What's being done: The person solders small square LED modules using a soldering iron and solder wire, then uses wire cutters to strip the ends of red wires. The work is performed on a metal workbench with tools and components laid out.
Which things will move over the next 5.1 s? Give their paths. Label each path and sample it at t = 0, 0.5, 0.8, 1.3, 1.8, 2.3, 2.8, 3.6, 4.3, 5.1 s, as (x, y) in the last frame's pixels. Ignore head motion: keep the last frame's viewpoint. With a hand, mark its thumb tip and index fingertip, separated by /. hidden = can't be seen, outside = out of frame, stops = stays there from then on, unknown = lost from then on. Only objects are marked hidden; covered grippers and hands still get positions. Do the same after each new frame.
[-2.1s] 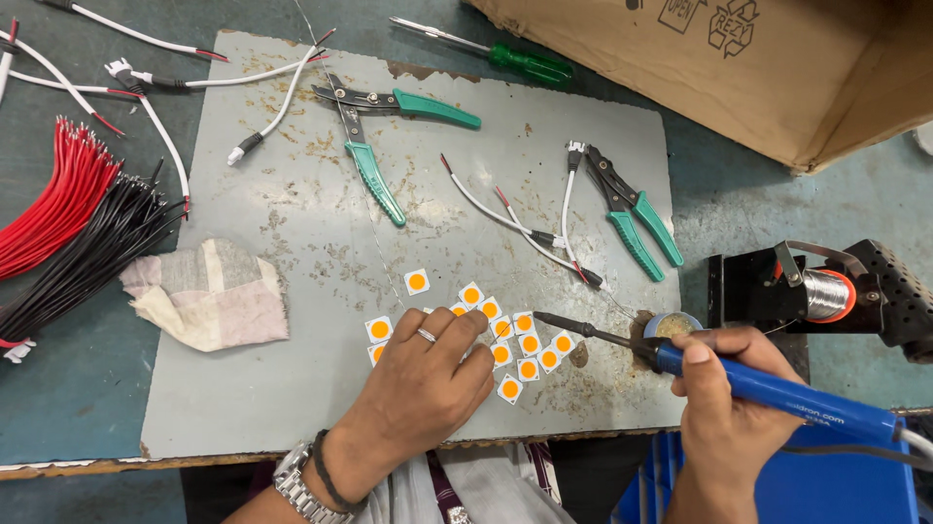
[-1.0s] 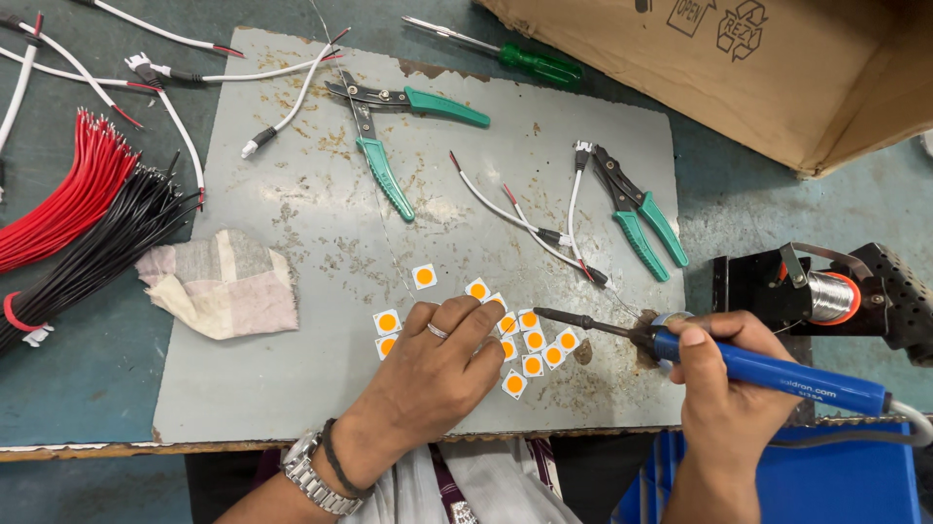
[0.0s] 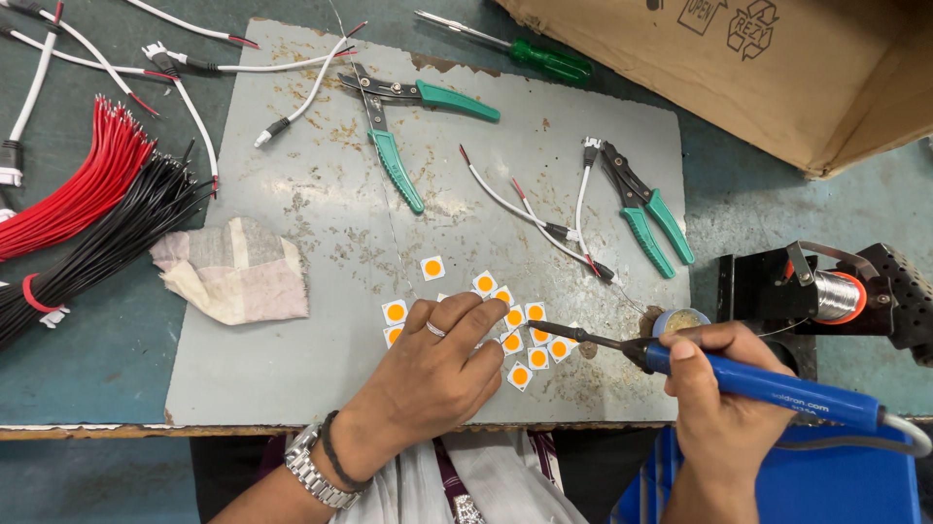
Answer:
blue soldering iron: (722, 373) (743, 376) (729, 380) (719, 384) (743, 382) (726, 385) (743, 409) (724, 411) (721, 414) (739, 427)
length of solder wire: (391, 218) (391, 220) (385, 214) (387, 214) (395, 219) (395, 218) (389, 228) (393, 231) (388, 234) (405, 249)
left hand: (491, 363)/(482, 360) (496, 362)/(487, 360) (494, 357)/(479, 357) (491, 353)/(473, 356) (505, 363)/(499, 356) (504, 364)/(499, 357) (499, 373)/(491, 365) (500, 374)/(489, 371) (492, 382)/(480, 381) (508, 404)/(495, 403)
right hand: (679, 339)/(678, 342) (723, 342)/(713, 353) (698, 345)/(692, 355) (679, 350)/(680, 349) (709, 353)/(709, 353) (690, 354)/(691, 353) (714, 378)/(712, 379) (691, 381)/(688, 378) (681, 384)/(681, 373) (703, 394)/(704, 395)

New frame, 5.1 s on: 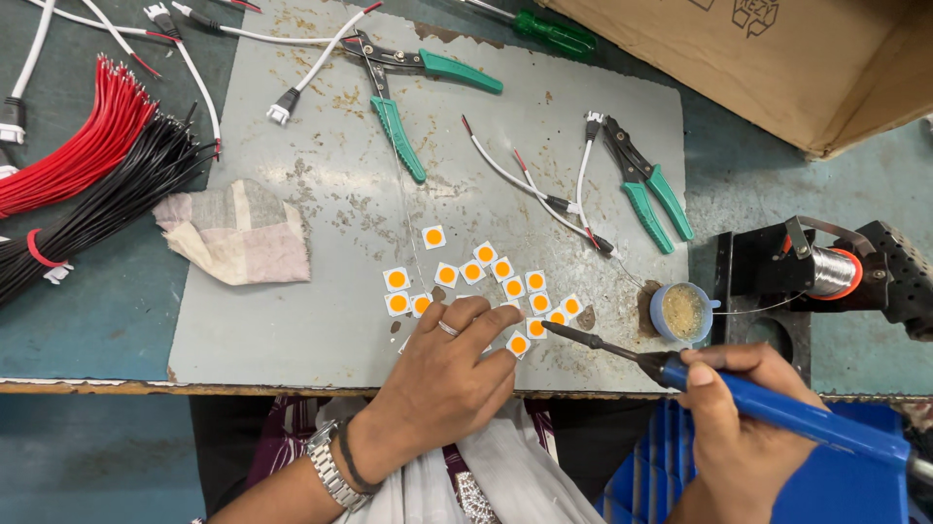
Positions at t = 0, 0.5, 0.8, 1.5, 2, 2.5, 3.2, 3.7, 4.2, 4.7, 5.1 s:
blue soldering iron: (732, 392) (705, 374) (742, 379) (735, 395) (728, 394) (750, 370) (737, 363) (752, 355) (751, 351) (771, 369) (752, 375)
length of solder wire: (407, 215) (411, 219) (411, 220) (409, 220) (411, 220) (418, 192) (417, 187) (418, 174) (420, 177) (428, 182) (435, 188)
left hand: (506, 369)/(493, 368) (500, 377)/(489, 371) (508, 371)/(499, 361) (505, 370)/(493, 367) (504, 372)/(497, 362) (531, 342)/(522, 338) (530, 340)/(522, 333) (541, 327)/(534, 320) (541, 320)/(535, 318) (545, 335)/(538, 332) (544, 342)/(537, 336)
right hand: (698, 360)/(698, 362) (664, 347)/(667, 338) (712, 353)/(712, 352) (702, 366)/(698, 368) (690, 364)/(692, 363) (730, 345)/(725, 347) (711, 336)/(706, 340) (728, 328)/(724, 330) (725, 323)/(720, 326) (753, 342)/(750, 344) (729, 350)/(722, 350)

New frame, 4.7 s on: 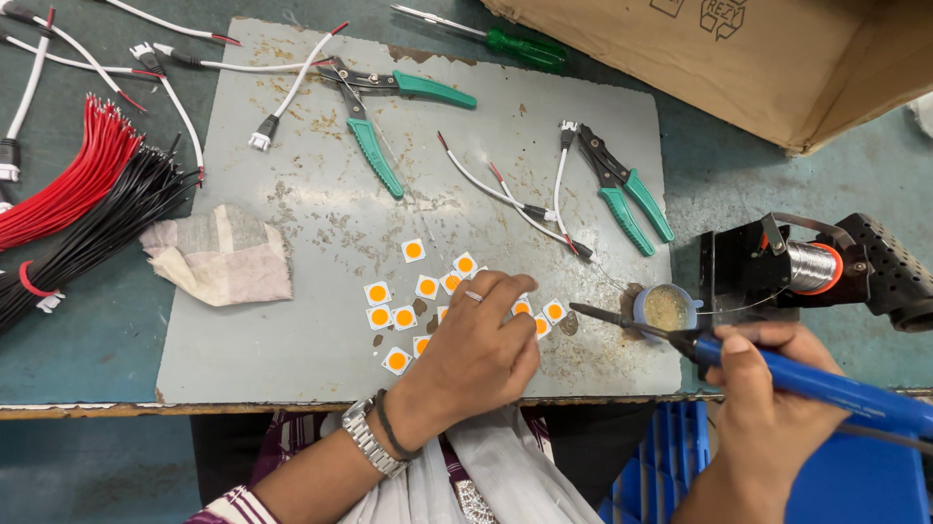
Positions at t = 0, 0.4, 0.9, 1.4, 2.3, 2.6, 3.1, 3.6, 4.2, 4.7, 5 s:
blue soldering iron: (755, 365) (737, 372) (742, 365) (754, 387) (728, 380) (743, 388) (706, 400) (714, 391) (690, 369) (699, 364) (692, 358)
length of solder wire: (405, 196) (413, 202) (414, 204) (402, 214) (402, 220) (397, 221) (387, 233) (374, 228) (374, 222) (354, 158) (367, 163)
left hand: (528, 341)/(520, 338) (527, 348)/(521, 343) (530, 346)/(525, 339) (509, 363)/(505, 353) (509, 359)/(507, 349) (502, 361)/(495, 355) (485, 386)/(476, 378) (483, 367)/(471, 364) (482, 358)/(475, 349) (459, 285)/(455, 272) (462, 303)/(455, 292)
right hand: (736, 339)/(734, 341) (713, 348)/(707, 349) (723, 342)/(716, 341) (740, 360)/(737, 364) (701, 356)/(696, 357) (728, 361)/(725, 365) (675, 374)/(674, 371) (682, 365)/(679, 366) (659, 345)/(656, 345) (692, 344)/(686, 341) (676, 335)/(672, 338)

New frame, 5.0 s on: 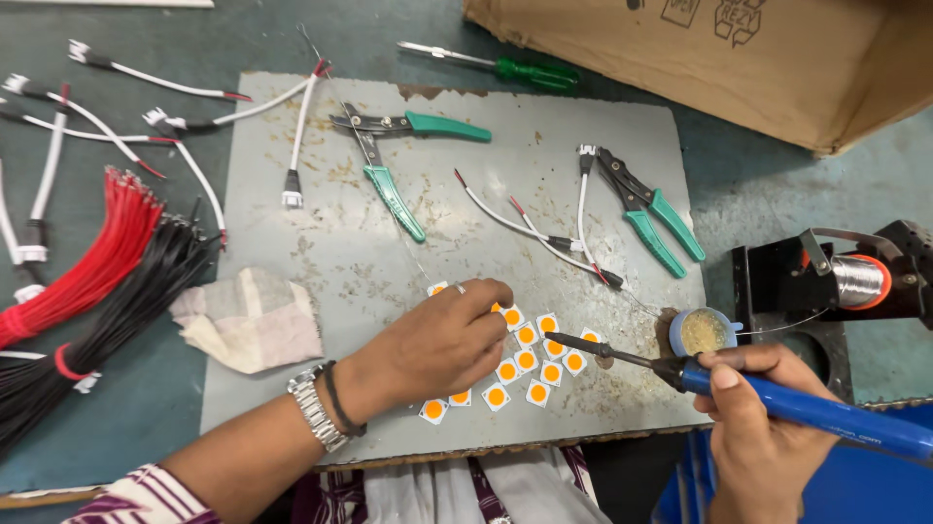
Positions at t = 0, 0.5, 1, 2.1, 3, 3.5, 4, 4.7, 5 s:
blue soldering iron: (744, 390) (725, 366) (742, 373) (746, 390) (744, 385) (753, 399) (730, 389) (744, 420) (743, 418)
length of solder wire: (391, 211) (395, 225) (398, 223) (408, 227) (408, 234) (412, 234) (416, 235) (421, 240) (421, 242)
left hand: (497, 346)/(490, 335) (493, 350)/(489, 338) (490, 356)/(482, 345) (509, 369)/(498, 362) (500, 382)/(494, 368) (503, 387)/(496, 373) (503, 392)/(495, 378) stops
right hand: (725, 366)/(719, 367) (699, 342)/(697, 342) (724, 349)/(720, 352) (727, 363)/(725, 368) (723, 362)/(721, 365) (738, 374)/(737, 382) (701, 363)/(703, 364) (714, 391)/(715, 394) (716, 388)/(714, 393)

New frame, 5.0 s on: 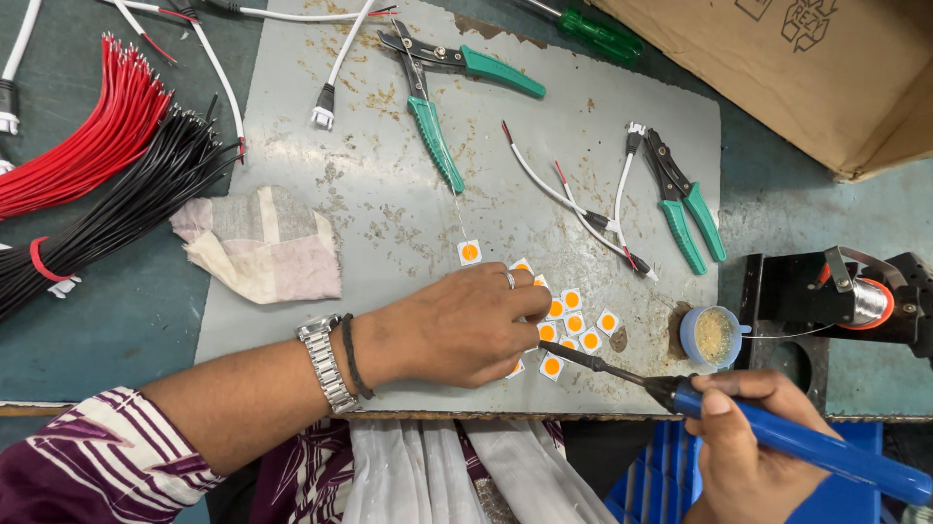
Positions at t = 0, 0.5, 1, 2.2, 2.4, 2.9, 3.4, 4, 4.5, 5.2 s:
blue soldering iron: (739, 416) (736, 416) (744, 416) (742, 428) (732, 441) (722, 438) (727, 413) (700, 406) (718, 408) (689, 391)
length of solder wire: (453, 196) (455, 197) (442, 188) (444, 198) (445, 204) (450, 207) (380, 209) (395, 231) (396, 227) (364, 220)
left hand: (516, 363)/(505, 348) (511, 363)/(505, 349) (504, 343)/(497, 330) (501, 366)/(494, 352) (498, 372)/(490, 359) (505, 373)/(494, 358) (475, 367)/(472, 356) (483, 389)/(480, 376) (476, 383)/(467, 372) (441, 355)/(436, 349)
right hand: (718, 386)/(713, 390) (712, 388)/(710, 391) (729, 387)/(725, 392) (727, 398)/(723, 401) (707, 411)/(705, 411) (697, 409)/(695, 411) (716, 389)/(709, 392) (673, 381)/(671, 380) (708, 386)/(703, 385) (724, 411)/(694, 370)

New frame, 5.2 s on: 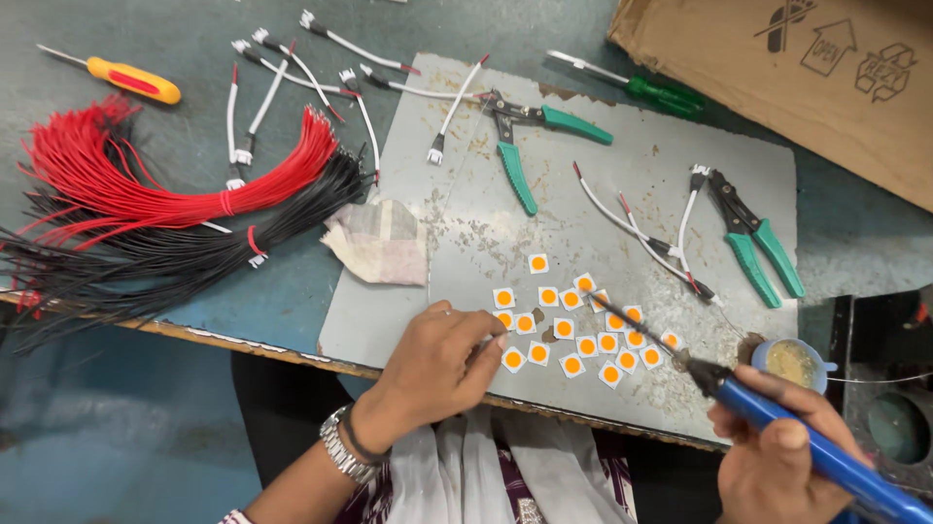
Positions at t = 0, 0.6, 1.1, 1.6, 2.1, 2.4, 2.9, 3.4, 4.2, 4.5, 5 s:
blue soldering iron: (751, 406) (730, 382) (734, 386) (748, 408) (748, 401) (749, 397) (752, 398) (756, 399) (729, 392) (730, 392) (712, 384)
length of solder wire: (449, 226) (453, 228) (453, 234) (462, 244) (463, 247) (463, 246) (462, 245) (449, 236) (436, 246) (435, 248) (425, 243)
left hand: (502, 346)/(498, 340) (509, 371)/(498, 370) (515, 372)/(505, 367) (518, 385)/(511, 376) (518, 384)/(516, 374) (515, 383)/(516, 372) (515, 381)/(514, 371) (492, 373)/(487, 365) (500, 387)/(488, 381) (500, 384)/(492, 378) (486, 377)/(477, 372)
right hand: (785, 423)/(759, 390) (716, 354)/(717, 358) (725, 357)/(725, 361) (738, 384)/(736, 386) (741, 370)/(736, 381) (741, 370)/(739, 375) (747, 373)/(744, 378) (750, 376)/(748, 377) (708, 366)/(708, 362) (710, 366)/(711, 366) (691, 356)/(688, 357)

